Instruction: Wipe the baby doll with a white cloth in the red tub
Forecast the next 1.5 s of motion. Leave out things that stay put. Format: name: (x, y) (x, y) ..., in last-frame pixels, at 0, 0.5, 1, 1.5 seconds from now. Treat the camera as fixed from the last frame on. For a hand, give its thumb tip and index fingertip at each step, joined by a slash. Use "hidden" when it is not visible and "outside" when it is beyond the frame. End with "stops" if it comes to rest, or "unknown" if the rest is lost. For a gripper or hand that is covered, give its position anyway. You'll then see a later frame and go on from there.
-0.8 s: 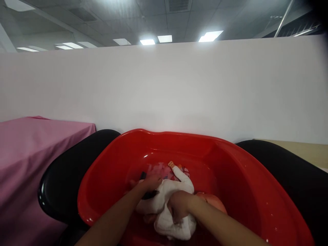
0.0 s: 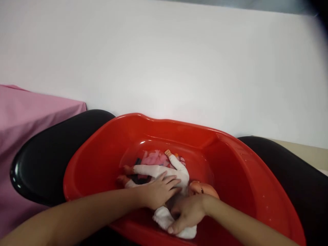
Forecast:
white cloth: (178, 214) (186, 218) (172, 213) (172, 212)
left hand: (173, 203)/(182, 190) (176, 219)/(188, 205) (173, 206)/(186, 204) unknown

